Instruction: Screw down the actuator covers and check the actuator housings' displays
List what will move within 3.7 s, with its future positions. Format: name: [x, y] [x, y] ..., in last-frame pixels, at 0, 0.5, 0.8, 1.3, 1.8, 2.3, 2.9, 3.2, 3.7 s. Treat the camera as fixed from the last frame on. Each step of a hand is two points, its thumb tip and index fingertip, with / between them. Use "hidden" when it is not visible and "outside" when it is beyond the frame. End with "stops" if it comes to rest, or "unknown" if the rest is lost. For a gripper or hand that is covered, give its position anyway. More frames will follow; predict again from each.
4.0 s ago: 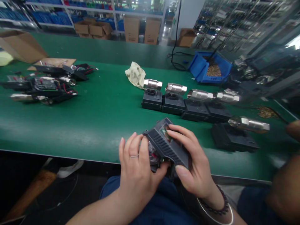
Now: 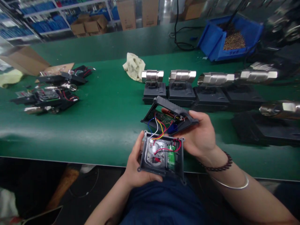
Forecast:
dark gray valve actuator housing with wired display cover: [163, 144] [164, 145] [164, 145] [163, 145] [161, 142] [160, 142] [158, 146] [159, 146] [157, 156]
left hand: [163, 186]/[141, 128] [163, 187]/[141, 131] [164, 186]/[137, 131] [164, 184]/[137, 131] [163, 178]/[137, 130] [161, 174]/[135, 130] [154, 179]/[135, 129] [153, 175]/[135, 126] [152, 185]/[136, 127]
right hand: [186, 110]/[167, 113] [187, 110]/[166, 113] [186, 112]/[171, 116] [185, 114]/[174, 121] [180, 111]/[168, 120] [179, 114]/[170, 122] [181, 120]/[165, 119] [176, 172]/[159, 144] [174, 170]/[152, 162]

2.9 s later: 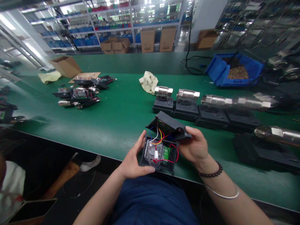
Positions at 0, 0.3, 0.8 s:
dark gray valve actuator housing with wired display cover: [162, 146] [163, 144] [160, 153]
right hand: [183, 126]/[170, 124] [174, 163]/[164, 138] [172, 165]/[156, 153]

